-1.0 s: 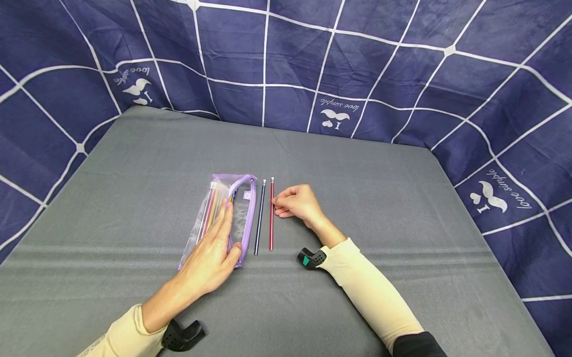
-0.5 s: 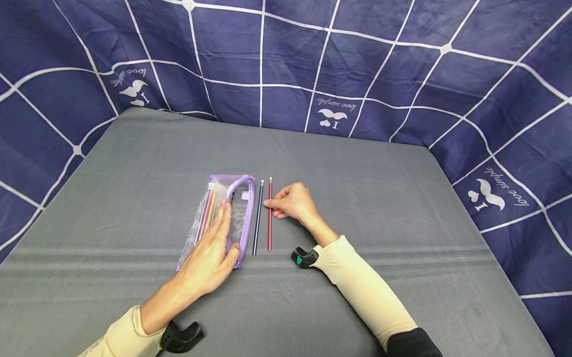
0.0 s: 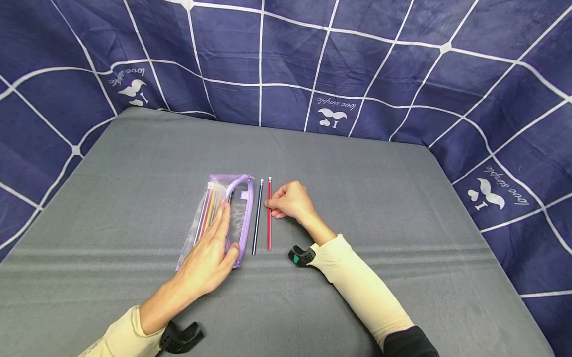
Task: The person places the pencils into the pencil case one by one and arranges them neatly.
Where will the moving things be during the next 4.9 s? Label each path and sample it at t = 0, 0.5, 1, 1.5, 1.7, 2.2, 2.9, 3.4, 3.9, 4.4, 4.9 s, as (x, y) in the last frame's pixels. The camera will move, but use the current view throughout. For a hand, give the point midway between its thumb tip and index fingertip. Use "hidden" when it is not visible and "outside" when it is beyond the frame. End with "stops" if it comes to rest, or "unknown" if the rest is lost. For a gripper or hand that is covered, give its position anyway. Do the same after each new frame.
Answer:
red pencil: (269, 213) (271, 212) (271, 208) (269, 207) (268, 207) (259, 209) (244, 211) (239, 213) (231, 203) stops
right hand: (262, 206) (265, 205) (267, 199) (265, 198) (264, 198) (255, 201) (240, 208) (233, 214) (231, 213) (232, 212) (240, 206)

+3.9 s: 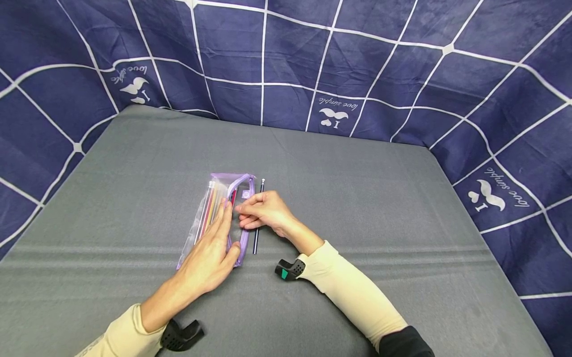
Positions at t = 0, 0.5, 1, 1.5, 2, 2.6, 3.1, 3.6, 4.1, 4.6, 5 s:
dark blue pencil: (258, 217) (258, 217) (258, 217) (258, 217) (258, 217) (258, 217) (261, 216) (263, 217) (264, 216) (257, 206) (246, 208)
right hand: (233, 212) (234, 211) (242, 205) (251, 201) (254, 205) (253, 206) (255, 207) (257, 207) (260, 205) (257, 195) (244, 201)

